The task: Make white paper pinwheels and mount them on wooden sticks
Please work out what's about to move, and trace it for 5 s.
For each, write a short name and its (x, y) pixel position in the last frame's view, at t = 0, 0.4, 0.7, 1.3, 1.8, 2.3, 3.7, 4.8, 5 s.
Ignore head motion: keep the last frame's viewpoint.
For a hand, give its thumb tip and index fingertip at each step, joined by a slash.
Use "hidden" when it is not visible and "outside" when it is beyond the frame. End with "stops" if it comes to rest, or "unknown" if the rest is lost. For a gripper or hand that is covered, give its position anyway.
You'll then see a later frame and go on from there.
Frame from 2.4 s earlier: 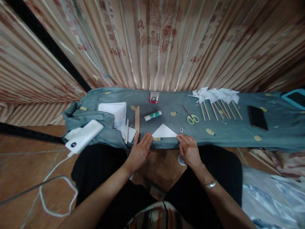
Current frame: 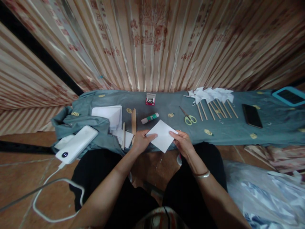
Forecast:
white square paper sheet: (162, 135) (163, 135) (165, 136) (161, 119) (156, 115) (152, 111) (155, 112) stops
green-handled scissors: (187, 116) (187, 116) (187, 116) (187, 116) (183, 114) (174, 126) (168, 133) stops
left hand: (157, 135)/(155, 136) (160, 136)/(157, 138) (161, 137)/(158, 140) (157, 120)/(156, 122) (153, 116)/(151, 120) (149, 113)/(147, 116) (151, 114)/(151, 117) stops
right hand: (169, 132)/(169, 133) (169, 133)/(167, 132) (171, 133)/(169, 133) (192, 114)/(194, 115) (185, 119)/(186, 118) (176, 130)/(171, 127) (170, 140)/(163, 136) stops

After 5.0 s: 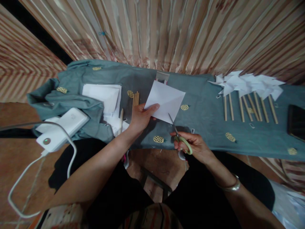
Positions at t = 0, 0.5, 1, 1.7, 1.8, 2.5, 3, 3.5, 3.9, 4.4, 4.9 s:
white square paper sheet: (165, 102) (166, 103) (168, 105) (169, 107) (169, 107) (169, 107) (169, 107) (169, 107) (169, 107) (163, 101) (171, 112)
green-handled scissors: (178, 135) (178, 135) (178, 135) (178, 135) (178, 135) (178, 134) (178, 135) (178, 134) (178, 134) (179, 137) (206, 114)
left hand: (159, 105)/(157, 109) (161, 107)/(159, 111) (161, 108)/(160, 112) (164, 110)/(161, 115) (164, 110)/(161, 115) (163, 110)/(161, 115) (163, 110)/(162, 114) (163, 110)/(161, 114) (163, 110)/(161, 114) (158, 104)/(156, 108) (165, 113)/(162, 116)
right hand: (177, 144)/(170, 136) (177, 144)/(170, 136) (177, 143)/(170, 136) (177, 143)/(170, 136) (177, 142)/(170, 136) (177, 143)/(170, 136) (177, 142)/(170, 136) (177, 142)/(170, 136) (176, 142)/(170, 136) (177, 146)/(171, 137) (201, 120)/(195, 113)

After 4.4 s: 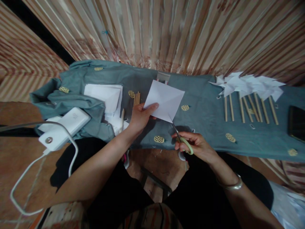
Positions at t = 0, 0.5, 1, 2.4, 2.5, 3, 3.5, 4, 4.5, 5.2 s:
white square paper sheet: (164, 101) (171, 112) (175, 126) (157, 92) (153, 88) (157, 92) (158, 93) stops
green-handled scissors: (180, 137) (207, 115) (198, 114) (177, 120) (171, 126) (168, 128) stops
left hand: (159, 104)/(157, 108) (166, 113)/(162, 116) (171, 125)/(167, 123) (150, 95)/(146, 98) (147, 92)/(143, 95) (150, 94)/(146, 97) (151, 95)/(148, 98) stops
right hand: (178, 146)/(172, 137) (202, 120)/(195, 114) (187, 123)/(187, 115) (174, 124)/(168, 121) (169, 132)/(163, 127) (166, 136)/(161, 130) (166, 136)/(161, 131) (164, 137)/(160, 130) stops

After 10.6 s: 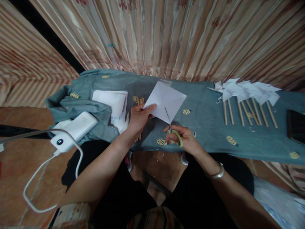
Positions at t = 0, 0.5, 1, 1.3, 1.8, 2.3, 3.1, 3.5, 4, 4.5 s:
white square paper sheet: (165, 102) (162, 102) (175, 128) (178, 119) (176, 112) (164, 100) (169, 102) (170, 102) (169, 103) (171, 101)
green-handled scissors: (172, 130) (198, 120) (197, 120) (201, 117) (199, 117) (188, 127) (182, 135) stops
left hand: (157, 104)/(155, 107) (154, 104)/(152, 105) (169, 125)/(167, 124) (173, 120)/(170, 113) (170, 118)/(167, 119) (160, 106)/(156, 108) (163, 108)/(159, 110) stops
right hand: (166, 136)/(164, 133) (191, 124)/(188, 121) (186, 127)/(188, 121) (188, 120)/(191, 116) (184, 119)/(188, 114) (184, 129)/(178, 128) (180, 140)/(171, 137) (179, 140)/(171, 137) stops

